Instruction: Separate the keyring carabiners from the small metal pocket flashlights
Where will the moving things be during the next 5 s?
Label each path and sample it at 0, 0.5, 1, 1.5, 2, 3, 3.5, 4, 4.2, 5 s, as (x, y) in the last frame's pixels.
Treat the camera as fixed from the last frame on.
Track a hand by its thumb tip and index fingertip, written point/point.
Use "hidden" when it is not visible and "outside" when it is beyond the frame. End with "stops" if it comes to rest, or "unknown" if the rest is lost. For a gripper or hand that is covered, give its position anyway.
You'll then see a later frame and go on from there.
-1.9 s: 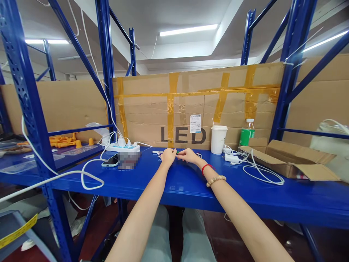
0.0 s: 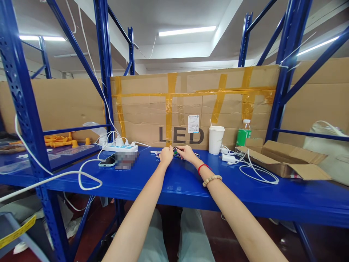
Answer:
silver keyring carabiner: hidden hidden hidden hidden hidden hidden (183, 147) (181, 146) (180, 146) (191, 154)
right hand: (177, 150)/(174, 153) (176, 148)/(172, 149) (181, 145)/(179, 150) (194, 150)/(192, 151) (198, 154)/(197, 151) (198, 151)/(198, 152) (186, 145)/(185, 148) (179, 144)/(180, 148) (179, 144)/(182, 150) (191, 152)/(191, 154)

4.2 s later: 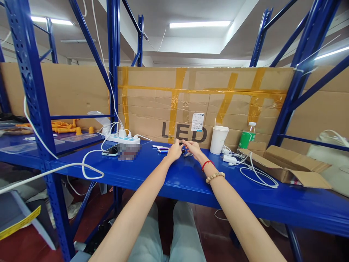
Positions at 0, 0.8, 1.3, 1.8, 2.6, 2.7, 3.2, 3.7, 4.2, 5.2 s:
small dark metal flashlight: (181, 143) (180, 147) (181, 146) (195, 147) (198, 149) hidden hidden hidden hidden hidden
silver keyring carabiner: (183, 143) (192, 151) hidden hidden hidden hidden hidden hidden hidden hidden
left hand: (183, 145)/(182, 144) (182, 146)/(182, 148) (181, 145)/(182, 145) (178, 143)/(180, 143) (175, 151)/(176, 149) (173, 153)/(173, 149) (172, 154)/(172, 152) (173, 144)/(174, 145) (176, 143)/(179, 143) (174, 142)/(176, 147)
right hand: (182, 140)/(184, 146) (192, 149)/(192, 151) (179, 150)/(177, 146) (193, 149)/(194, 146) (197, 148)/(199, 147) (199, 146)/(200, 145) (195, 147)/(195, 146) (189, 146)/(189, 148) (183, 147)/(180, 147) (178, 147)/(177, 145)

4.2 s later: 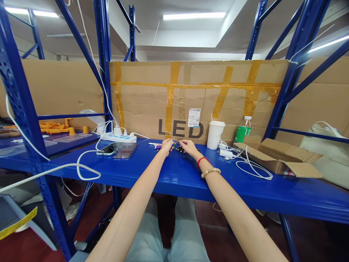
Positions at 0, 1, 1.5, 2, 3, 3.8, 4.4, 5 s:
left hand: (173, 140)/(175, 139) (170, 139)/(173, 144) (171, 139)/(172, 148) (172, 142)/(170, 148) (171, 141)/(170, 148) (172, 139)/(172, 147) (170, 137)/(174, 145) (172, 143)/(173, 148)
right hand: (180, 143)/(177, 144) (174, 144)/(173, 142) (175, 142)/(174, 143) (173, 150)/(175, 153) (173, 150)/(174, 153) (174, 145)/(175, 150) (174, 141)/(172, 143) (175, 143)/(172, 145)

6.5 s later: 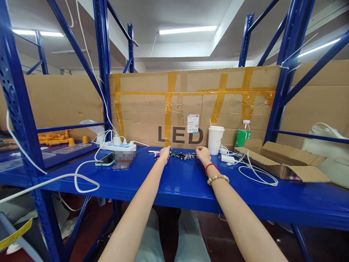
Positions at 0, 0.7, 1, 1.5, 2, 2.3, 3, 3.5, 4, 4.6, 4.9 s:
small blue metal flashlight: (170, 150) (179, 148) (177, 148) (176, 150) (178, 149) (192, 147) (194, 149) hidden hidden hidden hidden
silver keyring carabiner: hidden (181, 146) (184, 145) (190, 155) hidden hidden hidden hidden hidden hidden hidden
left hand: (170, 146)/(173, 149) (181, 143)/(183, 150) (178, 142)/(181, 150) (179, 148)/(179, 148) (182, 148)/(180, 145) (178, 146)/(177, 145) (174, 149)/(175, 147) (168, 154)/(167, 152) (165, 157)/(162, 153) stops
right hand: (196, 149)/(195, 148) (180, 143)/(178, 146) (184, 144)/(183, 146) (190, 154)/(190, 152) (176, 154)/(177, 155) (190, 149)/(189, 149) (193, 149)/(194, 146) (183, 150)/(180, 148) (183, 150)/(179, 149) (182, 156)/(178, 155) (179, 156)/(176, 155)

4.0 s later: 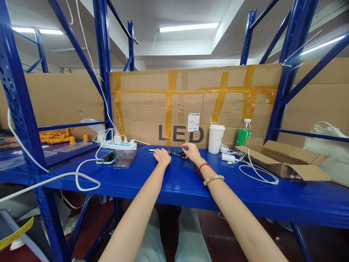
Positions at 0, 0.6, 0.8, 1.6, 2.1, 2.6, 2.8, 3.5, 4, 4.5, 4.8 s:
left hand: (165, 156)/(163, 151) (167, 156)/(165, 152) (165, 155)/(164, 153) (177, 147)/(177, 153) (175, 147)/(176, 152) (174, 148)/(172, 154) (173, 146)/(172, 153) (174, 148)/(174, 153) (175, 148)/(176, 153) stops
right hand: (183, 149)/(179, 147) (182, 154)/(178, 153) (180, 155)/(176, 154) (178, 152)/(177, 155) (176, 150)/(177, 154) (175, 152)/(177, 157) (176, 153)/(176, 157) (175, 154)/(176, 158) (179, 155)/(180, 158) (178, 155)/(180, 157) (178, 152)/(181, 154)

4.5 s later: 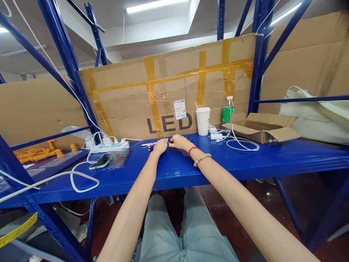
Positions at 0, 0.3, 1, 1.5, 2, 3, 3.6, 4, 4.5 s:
silver keyring carabiner: hidden hidden hidden hidden hidden (170, 134) (176, 134) (181, 140) hidden
right hand: (169, 144)/(172, 146) (169, 142)/(172, 143) (171, 134)/(170, 139) (171, 133)/(171, 137) (187, 135)/(185, 136) (168, 132)/(169, 134) (176, 134)/(175, 135) (182, 140)/(182, 139) (168, 141)/(169, 142)

